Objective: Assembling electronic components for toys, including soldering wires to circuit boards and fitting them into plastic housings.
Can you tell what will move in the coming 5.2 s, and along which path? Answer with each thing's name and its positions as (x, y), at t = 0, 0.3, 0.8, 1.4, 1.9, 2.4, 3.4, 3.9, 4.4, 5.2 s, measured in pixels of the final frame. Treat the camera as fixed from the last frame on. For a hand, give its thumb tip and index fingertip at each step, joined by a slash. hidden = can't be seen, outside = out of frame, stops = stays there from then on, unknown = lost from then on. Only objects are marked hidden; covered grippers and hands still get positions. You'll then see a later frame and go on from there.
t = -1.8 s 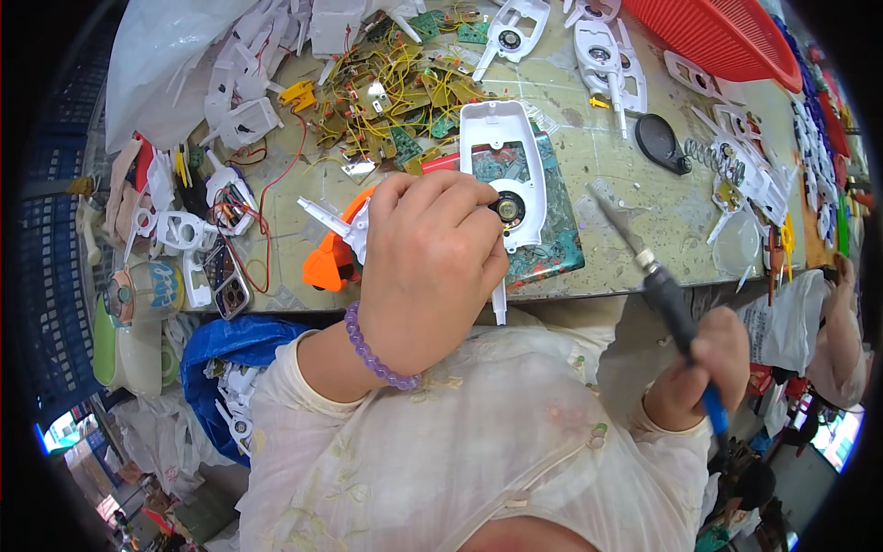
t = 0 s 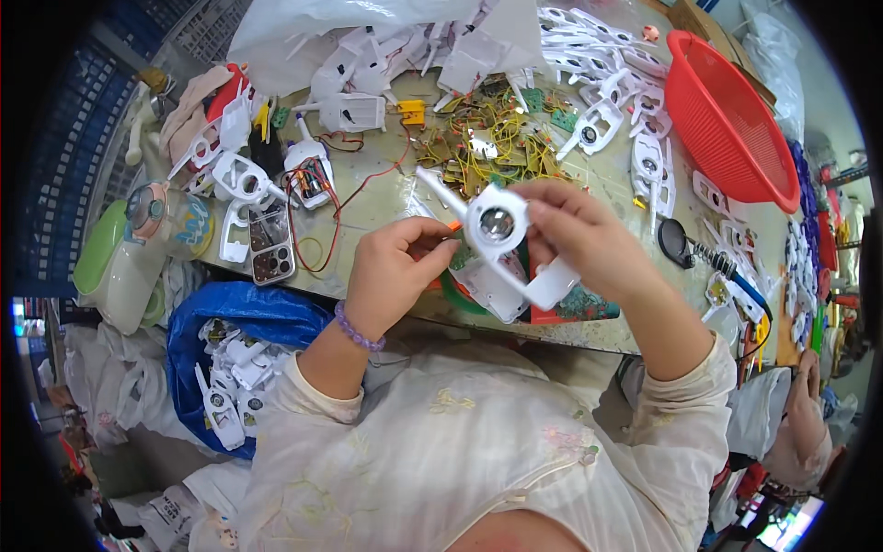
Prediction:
white front housing with speaker: (508, 246) (483, 258) (487, 283) (214, 404) hidden hidden hidden hidden hidden hidden
white back housing: (486, 287) (461, 271) (473, 313) (232, 434) hidden hidden hidden hidden hidden hidden
blue bag of housings: (241, 366) (241, 366) (241, 366) (241, 366) (249, 358) (256, 336) (213, 352) stops
white back housing: hidden hidden hidden hidden hidden hidden (370, 117) (373, 111) (456, 102) (500, 269)
left hand: (451, 248)/(447, 237) (418, 235)/(401, 230) (463, 227)/(466, 223) (192, 363)/(201, 362) (170, 329)/(166, 346) (181, 296)/(181, 308) (341, 258)/(344, 236) (366, 130)/(375, 90) (406, 117)/(415, 86) (455, 221)/(450, 207)
right hand: (529, 208)/(505, 198) (501, 231)/(494, 213) (518, 273)/(507, 245) (383, 361)/(377, 340) (310, 374)/(341, 373) (322, 372)/(334, 383) (556, 397)/(545, 379) (576, 386)/(574, 366) (566, 326)/(570, 289) (530, 288)/(533, 275)

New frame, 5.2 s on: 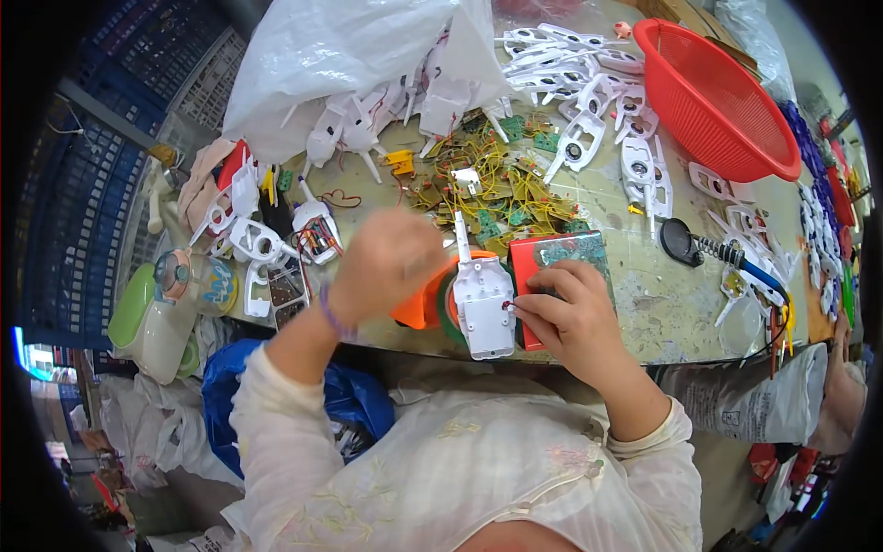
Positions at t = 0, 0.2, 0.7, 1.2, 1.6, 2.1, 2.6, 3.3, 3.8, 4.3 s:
white back housing: (484, 304) (482, 306) (491, 316) (491, 316) (491, 316) (491, 316) (479, 276) (472, 273) stops
green circuit board with yellow wires: hidden hidden (433, 160) (544, 237) (570, 271) (547, 300) (547, 300) (541, 300) (544, 289) (545, 291)
left hand: (442, 263)/(436, 251) (454, 177)/(445, 171) (443, 161)/(429, 145) (503, 247)/(517, 234) (517, 270)/(548, 258) (482, 301)/(499, 291) (513, 347)/(524, 336) (508, 326)/(525, 312) stops
right hand: (525, 316)/(525, 303) (524, 312)/(526, 303) (535, 314)/(557, 262) (556, 226)/(539, 209) (589, 270)/(588, 247) (570, 302)/(584, 282) (542, 360)/(548, 347) (556, 314)/(545, 278) (712, 303)/(725, 292) (761, 253)/(752, 259)

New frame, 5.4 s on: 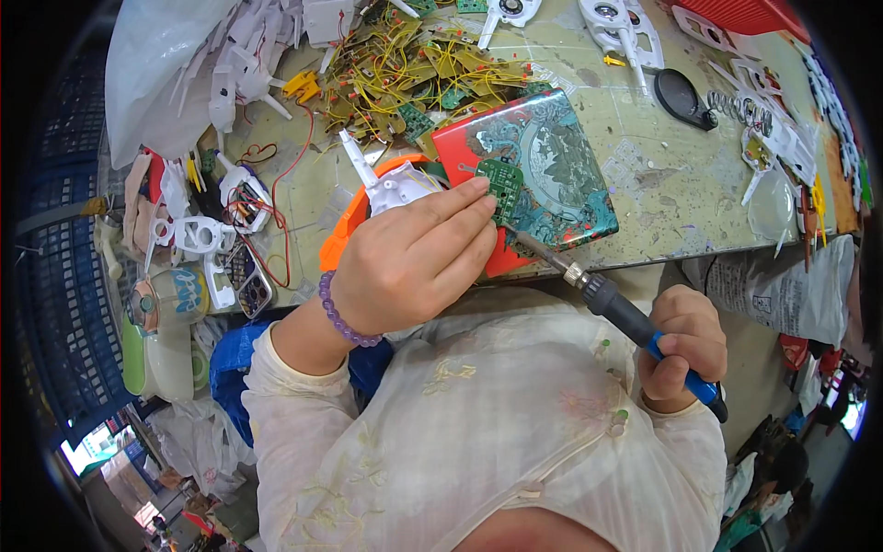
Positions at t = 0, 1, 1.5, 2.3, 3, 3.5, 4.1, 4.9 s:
blue and black soldering iron: (614, 306) (603, 318) (600, 328) (651, 288) (545, 131) (519, 135) (566, 142) (636, 302)
white back housing: (400, 192) (400, 192) (400, 192) (400, 192) (414, 204) (411, 190) stops
left hand: (469, 248)/(485, 225) (470, 252)/(485, 227) (466, 252)/(484, 225) (467, 252)/(485, 225) (445, 276)/(465, 262) (480, 255)/(478, 235) (479, 241)/(486, 232) (477, 240)/(481, 236)
right hand: (669, 370)/(667, 340) (642, 390)/(650, 358) (609, 409)/(633, 382) (647, 385)/(679, 348) (536, 200)/(543, 166) (516, 209)/(512, 175) (539, 213)/(553, 159) (677, 357)/(679, 324)

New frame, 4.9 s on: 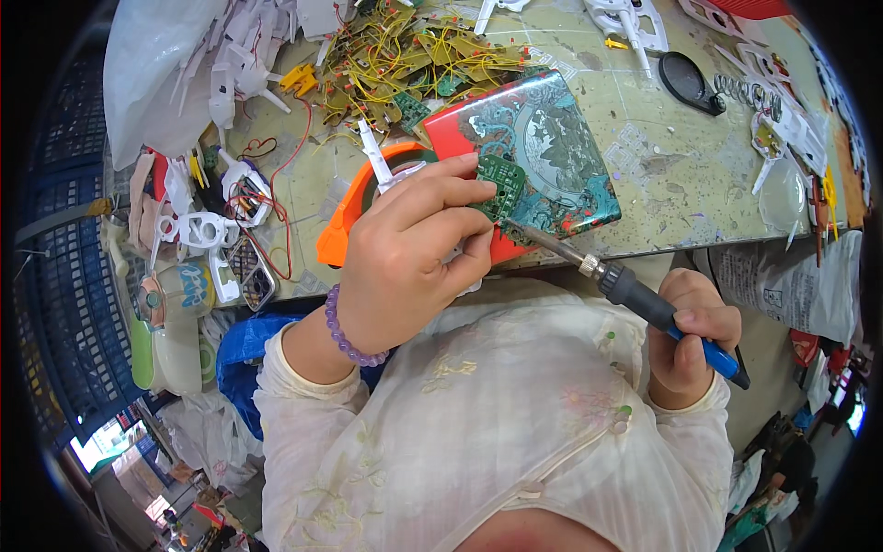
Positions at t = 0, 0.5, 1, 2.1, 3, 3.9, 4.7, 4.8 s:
blue and black soldering iron: (635, 295) (622, 299) (624, 307) (786, 120) (775, 108) stops
green circuit board with yellow wires: (499, 186) (501, 186) (500, 187) (501, 190) (389, 220) (404, 187) (397, 181) (391, 190)
white front housing with speaker: (614, 11) (614, 11) (614, 11) (614, 11) (614, 11) (614, 11) outside outside
left hand: (474, 229)/(477, 225) (478, 232)/(476, 227) (476, 232)/(476, 225) (492, 231)/(484, 191) (389, 253)/(380, 181) (443, 209)/(438, 139) (428, 153)/(433, 136) (420, 162)/(425, 144)
right hand: (682, 354)/(686, 318) (666, 354)/(673, 322) (657, 367)/(668, 339) (823, 122)/(810, 127) (529, 208)/(510, 153) (451, 184)/(424, 164) (627, 29)/(627, 25) outside

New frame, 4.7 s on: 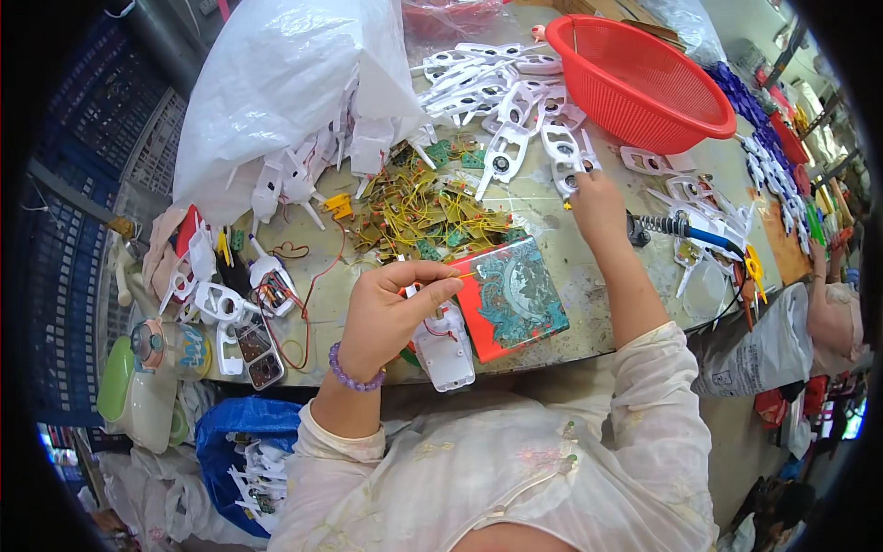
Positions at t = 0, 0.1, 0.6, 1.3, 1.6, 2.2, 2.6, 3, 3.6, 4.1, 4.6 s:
blue and black soldering iron: (683, 229) (683, 229) (683, 229) (683, 229) (683, 229) (683, 229) (685, 226) (752, 266) (579, 374) (572, 376) (555, 381)
white front housing with speaker: (561, 146) (566, 141) (529, 304) (494, 300) (499, 301) (492, 292) stops
left hand: (452, 285)/(453, 275) (447, 290)/(449, 280) (445, 307)/(447, 297) (420, 294)/(418, 283) (465, 319)/(467, 306) (488, 324)/(490, 317) stops
right hand: (579, 192)/(580, 188) (589, 168)/(590, 156) (537, 207)/(527, 193) (505, 339)/(511, 311) (545, 320)/(542, 309) (603, 290)/(604, 273) (704, 233)/(710, 221) (778, 292)/(778, 291) (622, 437)/(626, 413) (608, 439)/(615, 412) (577, 448)/(582, 436)

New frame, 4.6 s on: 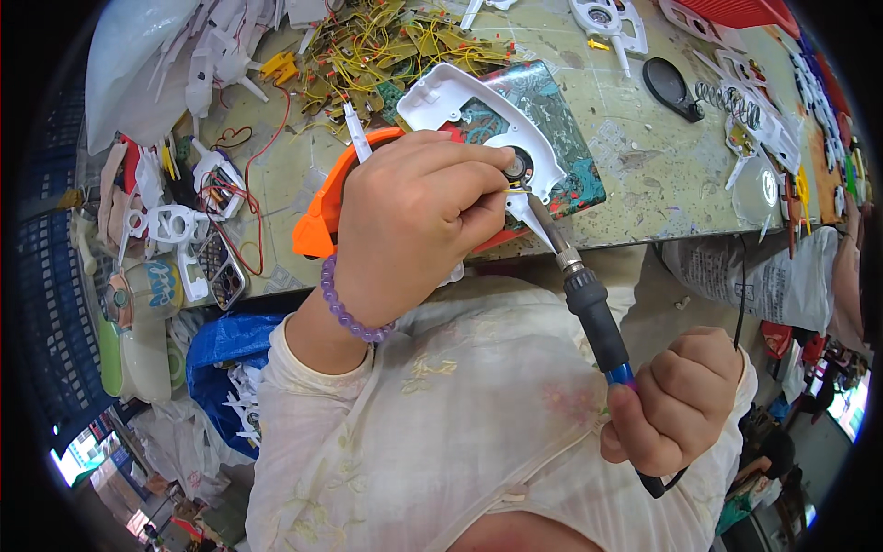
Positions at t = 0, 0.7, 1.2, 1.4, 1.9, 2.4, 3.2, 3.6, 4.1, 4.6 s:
blue and black soldering iron: (590, 308) (684, 287) (692, 271) (682, 272) (657, 266) (639, 267) (801, 235) (798, 157) (745, 108) (745, 108)
white back housing: (450, 273) (450, 273) (450, 273) (450, 273) (450, 273) (450, 273) (450, 273) (450, 273) (407, 219) (414, 237)
white front housing with speaker: (493, 141) (492, 138) (487, 140) (487, 140) (486, 134) (486, 132) (493, 131) (473, 141) (487, 142) (456, 157)
left hand: (491, 190)/(490, 186) (492, 193)/(496, 178) (483, 201)/(486, 191) (485, 198)/(488, 189) (489, 200)/(486, 206) (491, 202)/(486, 206) (501, 201)/(495, 201) (482, 200)/(479, 202) (343, 118)/(339, 107) (381, 183)/(391, 169)
right hand: (607, 406)/(618, 391) (683, 396)/(705, 370) (697, 371)/(715, 342) (700, 379)/(715, 350) (680, 377)/(697, 352) (674, 378)/(691, 350) (844, 330)/(837, 300) (841, 181)/(828, 177) (587, 235)/(583, 213) (477, 306)/(424, 288)

